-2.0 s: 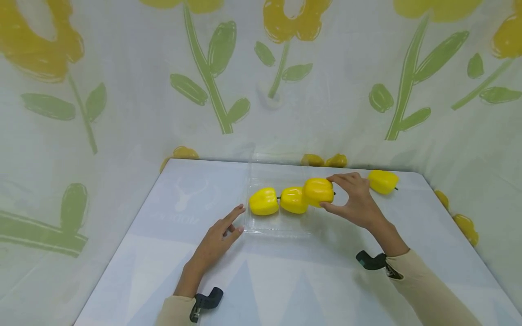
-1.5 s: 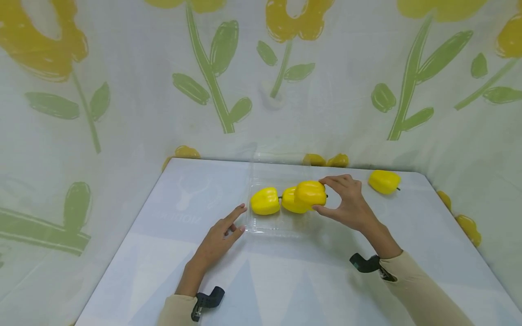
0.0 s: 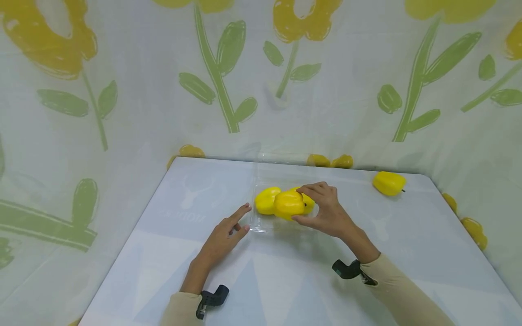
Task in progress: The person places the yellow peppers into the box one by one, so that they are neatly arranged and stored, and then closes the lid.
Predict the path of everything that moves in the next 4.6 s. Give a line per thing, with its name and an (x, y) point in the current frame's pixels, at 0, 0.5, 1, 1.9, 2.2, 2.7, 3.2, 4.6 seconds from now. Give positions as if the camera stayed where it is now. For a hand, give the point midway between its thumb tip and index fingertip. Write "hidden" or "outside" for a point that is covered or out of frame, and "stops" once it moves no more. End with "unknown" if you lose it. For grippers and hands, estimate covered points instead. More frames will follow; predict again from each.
yellow bell pepper: (290, 205) (280, 209) (275, 214) (272, 215) stops
right hand: (293, 207) (284, 212) (278, 215) (276, 217) (275, 217) (276, 218) (275, 218) (293, 210)

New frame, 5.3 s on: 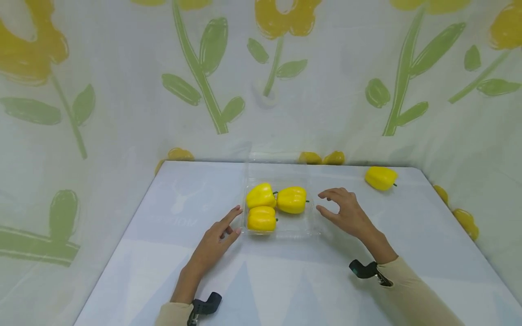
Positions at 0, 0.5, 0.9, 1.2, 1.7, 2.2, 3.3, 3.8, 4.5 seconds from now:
right hand: (317, 204) (345, 194) (362, 187) (371, 184) (381, 181) (387, 177) (389, 178) (388, 178) (382, 181)

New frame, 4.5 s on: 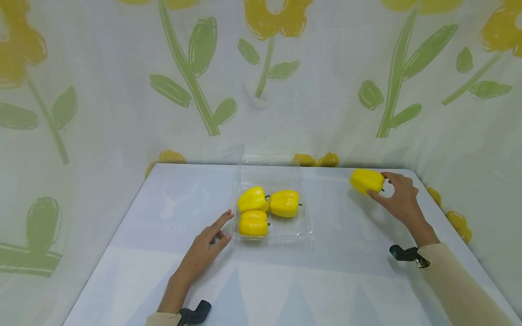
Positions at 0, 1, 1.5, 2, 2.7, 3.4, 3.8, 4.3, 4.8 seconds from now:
yellow bell pepper: (367, 182) (356, 189) (348, 193) (337, 198) (320, 204) (305, 208) (298, 212) (291, 215) (289, 218)
right hand: (375, 183) (365, 192) (357, 197) (345, 201) (328, 207) (312, 212) (306, 214) (298, 217) (296, 220)

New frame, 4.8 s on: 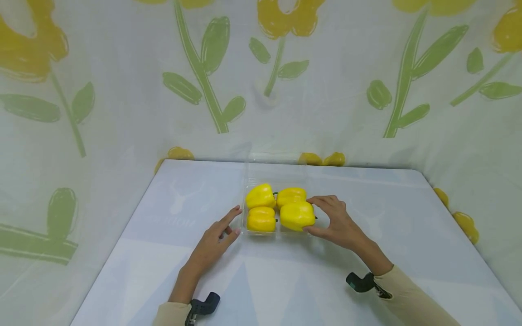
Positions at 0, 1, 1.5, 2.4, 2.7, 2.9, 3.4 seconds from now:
right hand: (304, 217) (302, 219) (300, 220) (320, 197) (321, 196) (320, 192) (313, 184)

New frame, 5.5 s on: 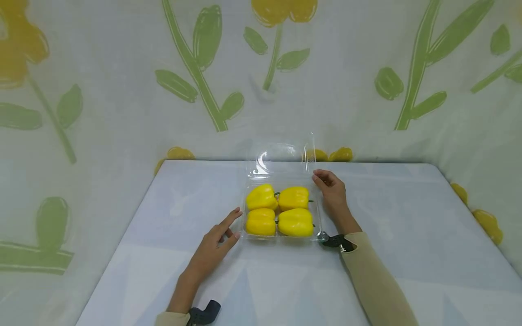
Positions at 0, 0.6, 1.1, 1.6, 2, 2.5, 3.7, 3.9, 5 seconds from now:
right hand: (313, 174) (314, 177) (314, 178) (315, 180) (315, 181) (317, 183) stops

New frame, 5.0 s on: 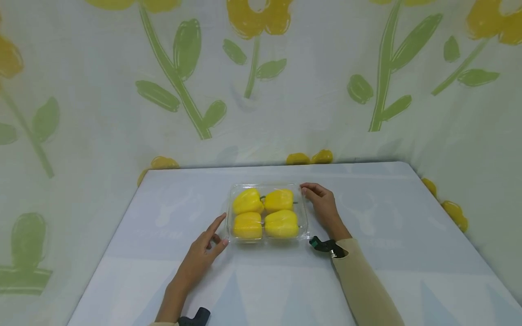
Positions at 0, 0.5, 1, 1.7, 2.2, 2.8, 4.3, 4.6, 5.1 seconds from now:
right hand: (301, 187) (306, 202) (309, 223) (305, 239) (305, 237) (306, 238) (305, 234) (307, 221) (306, 223)

